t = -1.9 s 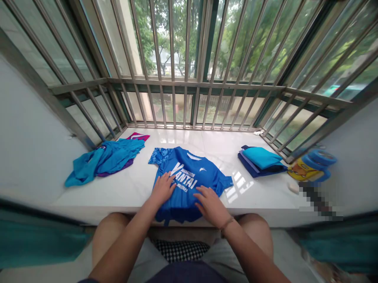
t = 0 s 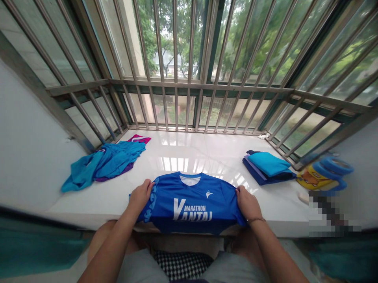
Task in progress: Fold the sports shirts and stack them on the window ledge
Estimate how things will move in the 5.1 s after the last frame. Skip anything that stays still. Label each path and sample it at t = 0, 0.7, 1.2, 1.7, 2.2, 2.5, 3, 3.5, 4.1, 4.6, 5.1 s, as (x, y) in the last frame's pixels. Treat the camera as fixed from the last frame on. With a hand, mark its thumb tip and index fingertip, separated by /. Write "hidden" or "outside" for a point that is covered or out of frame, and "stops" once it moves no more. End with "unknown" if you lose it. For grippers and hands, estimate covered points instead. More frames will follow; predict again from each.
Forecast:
blue Yantai Marathon shirt: (191, 206) (193, 187) (189, 191) (187, 191) (187, 192) (186, 191) (185, 191) (183, 192) (183, 191) (187, 190) (188, 193)
left hand: (152, 184)/(151, 187) (178, 172)/(177, 163) (172, 193)/(170, 181) (210, 166)/(209, 160) (210, 167)/(210, 159) (210, 168)/(210, 159) (204, 160)/(204, 160) (208, 164)/(208, 158) (214, 163)/(215, 158) (208, 184)/(210, 176) (155, 173)/(153, 176)
right hand: (237, 190)/(238, 192) (214, 171)/(216, 163) (220, 193)/(225, 184) (232, 180)/(233, 182) (234, 180)/(237, 182) (226, 172)/(224, 171) (224, 186)/(224, 189) (222, 185)/(222, 185) stops

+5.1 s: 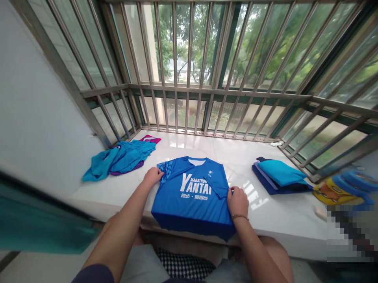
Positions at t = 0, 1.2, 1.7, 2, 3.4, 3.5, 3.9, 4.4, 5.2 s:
left hand: (163, 172)/(161, 175) (170, 187)/(174, 187) (165, 187)/(167, 178) (159, 185)/(164, 179) (155, 176)/(156, 173) (159, 186)/(157, 180) (159, 184)/(162, 180) (155, 186)/(161, 184) (158, 181)/(160, 178)
right hand: (230, 190)/(231, 191) (185, 167)/(186, 167) (174, 159)/(175, 157) (171, 159)/(172, 157) (177, 198)/(176, 185) (172, 199)/(172, 186) (169, 201)/(168, 190) unknown

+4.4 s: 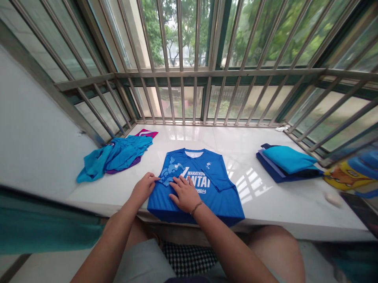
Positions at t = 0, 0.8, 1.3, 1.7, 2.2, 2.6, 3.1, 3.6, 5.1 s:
blue Yantai Marathon shirt: (196, 185) (196, 184) (194, 184) (194, 185) (194, 184) (194, 193) (194, 197) (195, 192) (197, 195)
left hand: (153, 182)/(160, 180) (156, 177)/(159, 173) (169, 156)/(165, 156) (177, 149)/(175, 147) (182, 150)/(183, 149) (173, 209)/(179, 200) (163, 172)/(163, 169) (170, 168)/(166, 166) (156, 203)/(159, 201)

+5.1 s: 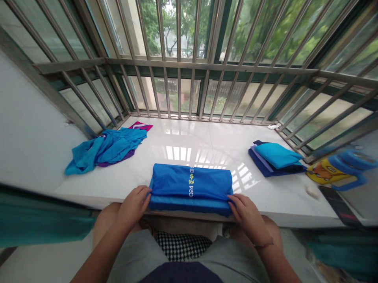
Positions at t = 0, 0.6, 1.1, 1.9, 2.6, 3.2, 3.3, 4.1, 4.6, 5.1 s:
blue Yantai Marathon shirt: (191, 188) (192, 187) (192, 182) (191, 179) (192, 176) (192, 184) (192, 184) (192, 169) (196, 182) (196, 180)
left hand: (149, 195)/(152, 194) (164, 184)/(166, 176) (174, 166)/(171, 157) (168, 152)/(169, 147) (157, 158)/(157, 158) (151, 186)/(154, 181) (156, 179)/(161, 173) (161, 159)/(160, 159) (160, 205)/(166, 198) (161, 214)/(169, 202)
right hand: (231, 204)/(228, 200) (224, 200)/(225, 187) (213, 175)/(216, 164) (218, 157)/(218, 150) (232, 163)/(231, 163) (236, 197)/(229, 192) (228, 190)/(225, 182) (226, 164)/(224, 162) (239, 203)/(230, 193) (202, 203)/(202, 188)

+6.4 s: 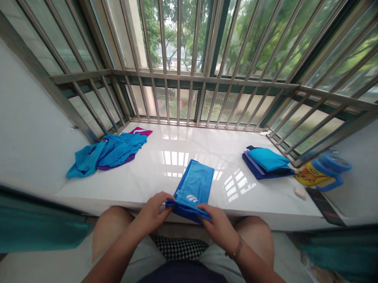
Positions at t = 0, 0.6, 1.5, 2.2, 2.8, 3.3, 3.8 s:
blue Yantai Marathon shirt: (194, 191) (195, 183) (245, 165) (270, 158) stops
left hand: (171, 205)/(175, 202) (192, 162)/(189, 161) (181, 171)/(180, 173) (181, 171)/(180, 174) (155, 163)/(155, 158) (125, 155)/(122, 157) (110, 131)/(106, 130)
right hand: (198, 215)/(193, 209) (209, 167)/(211, 166) (250, 159)/(251, 158) (295, 143)/(293, 142) (240, 224)/(236, 215) unknown

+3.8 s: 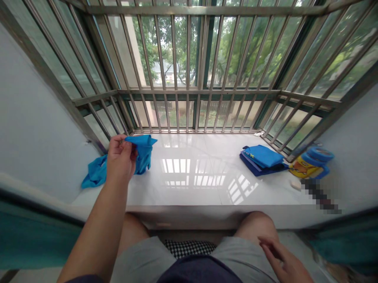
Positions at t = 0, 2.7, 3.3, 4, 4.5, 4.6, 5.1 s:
turquoise Peak shirt: (139, 151) (194, 193) (197, 194) (199, 209) (204, 217) (200, 206) (198, 184)
left hand: (130, 140)/(125, 139) (190, 196)/(194, 191) (176, 176)/(175, 174) (148, 204)/(153, 200) (132, 206)/(129, 203) (145, 178)/(139, 180) (184, 164)/(182, 159)
right hand: (263, 247)/(260, 241) (217, 183)/(217, 175) (222, 170)/(220, 169) (250, 208)/(245, 203) (282, 196)/(281, 193) (266, 174)/(264, 172) (209, 164)/(210, 159)

